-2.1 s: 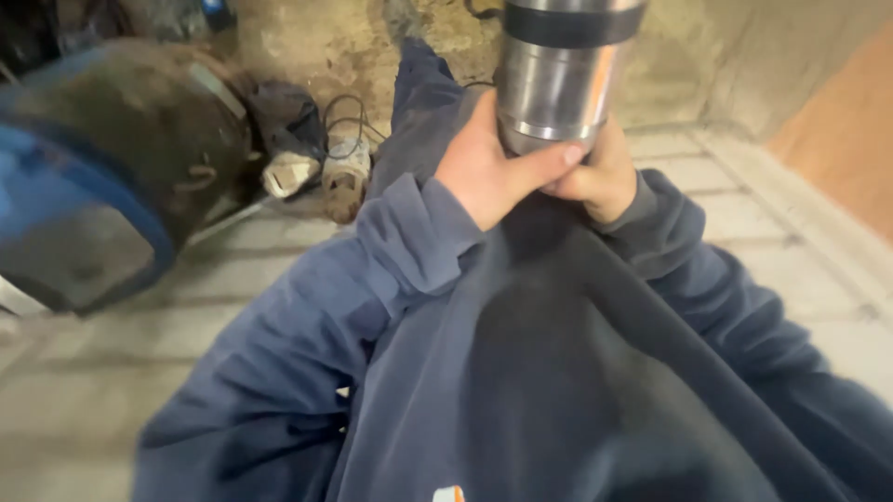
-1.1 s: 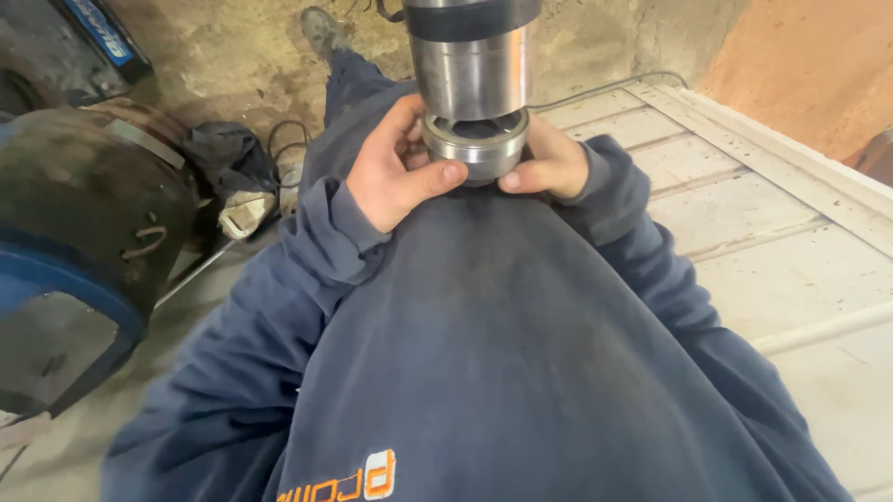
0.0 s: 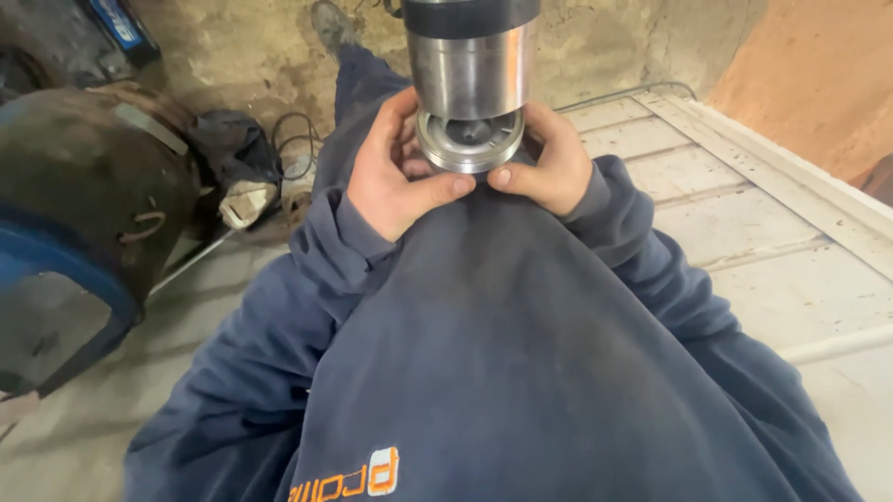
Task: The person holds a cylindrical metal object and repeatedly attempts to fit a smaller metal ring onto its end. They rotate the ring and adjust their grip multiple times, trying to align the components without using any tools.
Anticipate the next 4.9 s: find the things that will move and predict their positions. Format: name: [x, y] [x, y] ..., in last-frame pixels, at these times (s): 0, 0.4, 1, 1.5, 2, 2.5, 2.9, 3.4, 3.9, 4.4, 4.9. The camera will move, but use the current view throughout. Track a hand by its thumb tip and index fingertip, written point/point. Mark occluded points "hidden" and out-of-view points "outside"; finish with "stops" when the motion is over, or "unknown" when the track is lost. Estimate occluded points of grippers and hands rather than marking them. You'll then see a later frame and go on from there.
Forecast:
left hand: [467, 185]/[433, 86] [457, 167]/[438, 91] [451, 142]/[439, 79] [449, 137]/[438, 87] [450, 138]/[439, 83] [451, 137]/[438, 79] [454, 135]/[441, 82] [448, 134]/[442, 77] [443, 132]/[446, 76] stops
right hand: [498, 176]/[486, 106] [501, 161]/[478, 107] [506, 138]/[482, 99] [507, 130]/[483, 100] [506, 128]/[485, 99] [506, 130]/[483, 94] [505, 130]/[484, 94] [503, 130]/[487, 91] [493, 133]/[493, 93] [497, 128]/[495, 84] [515, 121]/[478, 82]

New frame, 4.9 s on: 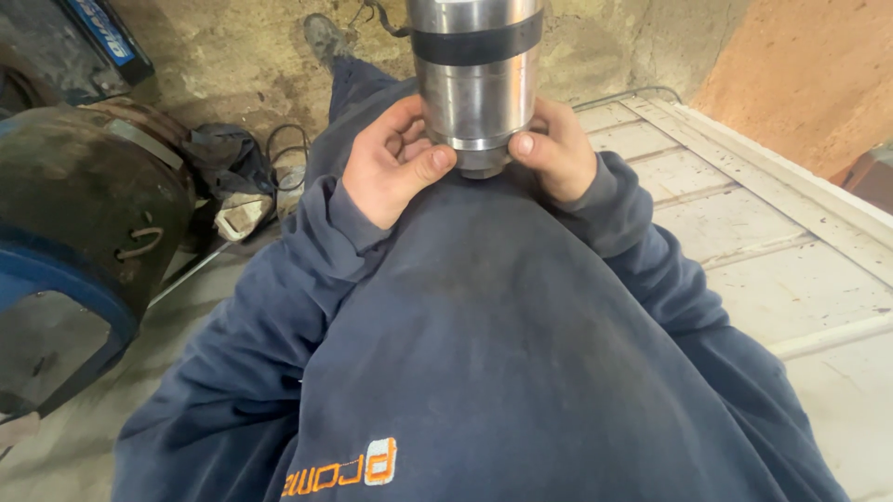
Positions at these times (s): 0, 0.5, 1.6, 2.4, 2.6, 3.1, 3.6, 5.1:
left hand: [447, 151]/[451, 101] [447, 153]/[446, 102] [439, 148]/[453, 98] [451, 146]/[469, 95] [450, 146]/[469, 95] [434, 144]/[466, 101] [443, 144]/[471, 104] [429, 137]/[455, 109]
right hand: [520, 139]/[481, 102] [526, 138]/[485, 103] [511, 147]/[493, 110] [505, 142]/[505, 103] [521, 137]/[502, 98] [500, 148]/[507, 100] [521, 132]/[502, 97] [523, 139]/[506, 101]

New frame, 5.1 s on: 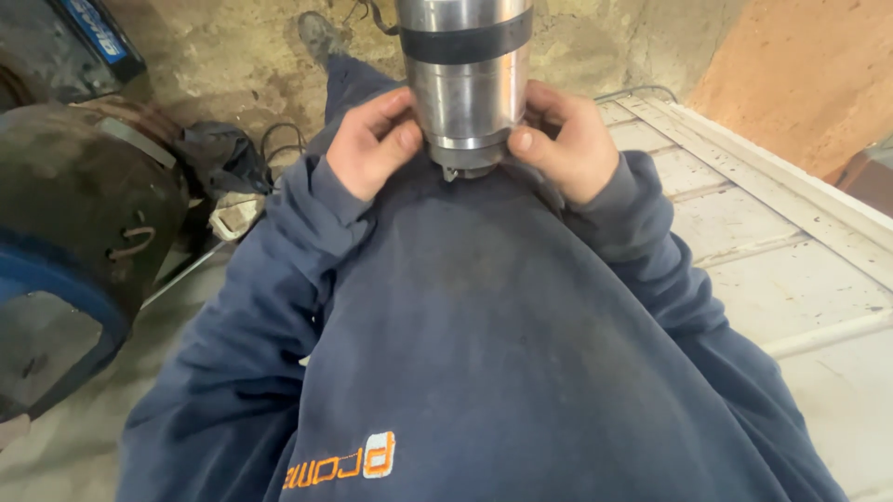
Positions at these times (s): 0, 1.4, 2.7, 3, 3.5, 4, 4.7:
left hand: [416, 135]/[443, 107] [412, 130]/[410, 64] [447, 136]/[428, 45] [427, 127]/[432, 58] [372, 139]/[382, 96] [409, 115]/[399, 77] [343, 85]/[351, 49]
right hand: [510, 137]/[494, 98] [499, 141]/[467, 84] [469, 178]/[494, 68] [529, 145]/[444, 117] [535, 140]/[437, 156] [488, 180]/[494, 129] [498, 155]/[423, 148]

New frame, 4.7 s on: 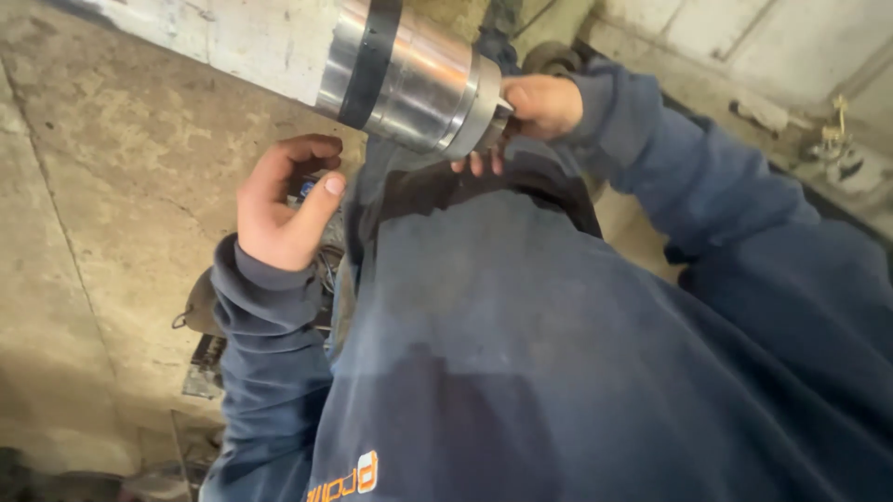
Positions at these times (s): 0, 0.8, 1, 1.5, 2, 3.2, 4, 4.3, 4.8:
threaded metal end cap: [483, 109] [464, 112] [470, 121] [468, 129] [461, 119] [475, 102] [457, 118] [468, 107] [472, 96]
left hand: [342, 179]/[331, 148] [390, 178]/[381, 153] [388, 188]/[379, 156] [398, 194]/[390, 161] [416, 183]/[406, 155] [420, 189]/[406, 158] [419, 173]/[407, 147] [417, 169]/[407, 147] [408, 185]/[404, 153]
right hand: [502, 91]/[454, 140] [474, 112]/[492, 114] [468, 160]/[499, 97] [482, 171]/[438, 104] [462, 162]/[485, 84] [510, 47]/[434, 141] [441, 163]/[490, 84] [466, 157]/[502, 78] [516, 31]/[439, 144]

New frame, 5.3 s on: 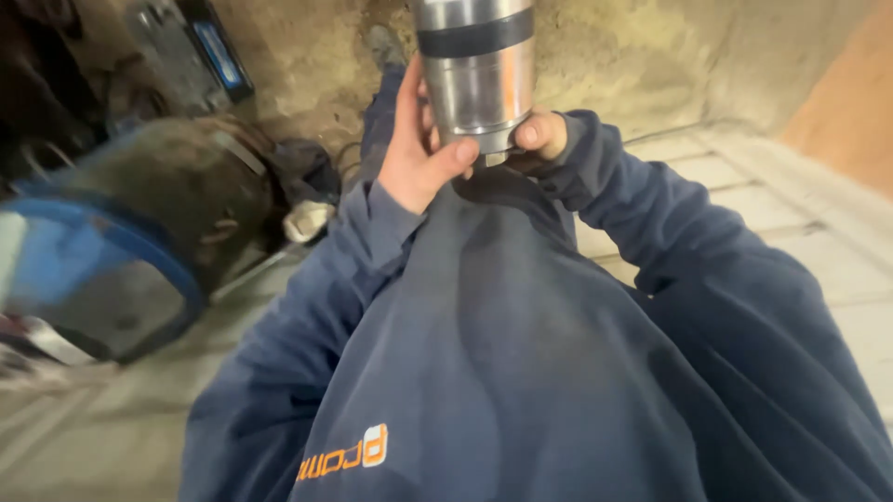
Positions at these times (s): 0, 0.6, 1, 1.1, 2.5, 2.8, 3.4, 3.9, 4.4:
threaded metal end cap: [490, 142] [467, 142] [494, 136] [491, 140] [488, 136] [487, 140] [488, 129] [500, 123] [492, 122]
left hand: [463, 146]/[419, 58] [446, 98]/[500, 61] [442, 130]/[458, 54] [466, 141]/[461, 46] [481, 138]/[477, 59] [434, 122]/[476, 63] [434, 121]/[461, 37] [496, 128]/[486, 49] [501, 131]/[459, 48]
right hand: [526, 139]/[439, 111] [415, 157]/[528, 43] [521, 145]/[494, 94] [533, 149]/[471, 93] [509, 133]/[456, 85] [522, 141]/[507, 102] [495, 126]/[479, 95] [516, 118]/[470, 84] [555, 105]/[461, 69]

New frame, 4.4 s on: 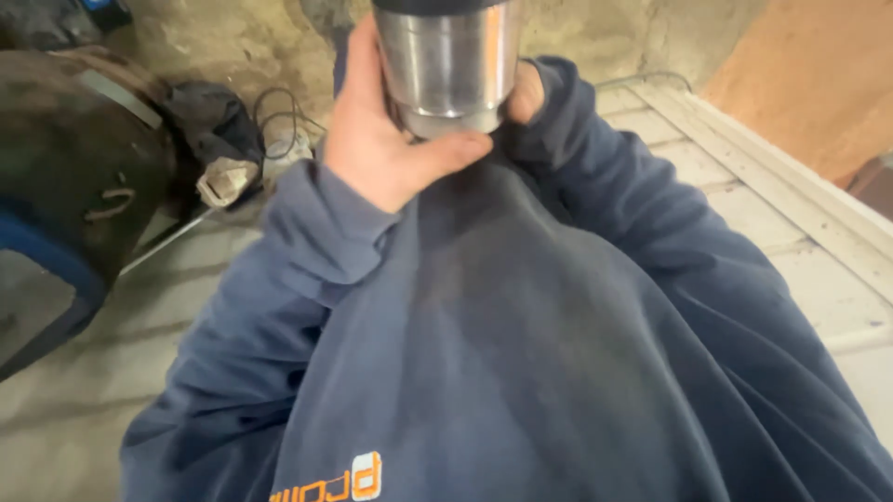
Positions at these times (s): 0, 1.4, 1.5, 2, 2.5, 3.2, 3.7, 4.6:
threaded metal end cap: [452, 123] [437, 107] [441, 122] [447, 120] [455, 119] [452, 104] [451, 115] [448, 107]
left hand: [465, 140]/[405, 19] [463, 120]/outside [438, 119]/[427, 2] [477, 124]/[422, 14] [422, 115]/[414, 11] [456, 118]/outside [413, 125]/[421, 19] [473, 110]/outside
right hand: [529, 110]/[409, 49] [512, 105]/[403, 61] [481, 120]/[406, 53] [521, 101]/[413, 15] [503, 97]/[433, 53] [510, 88]/[404, 52] [492, 122]/[416, 63] [502, 102]/[413, 67]

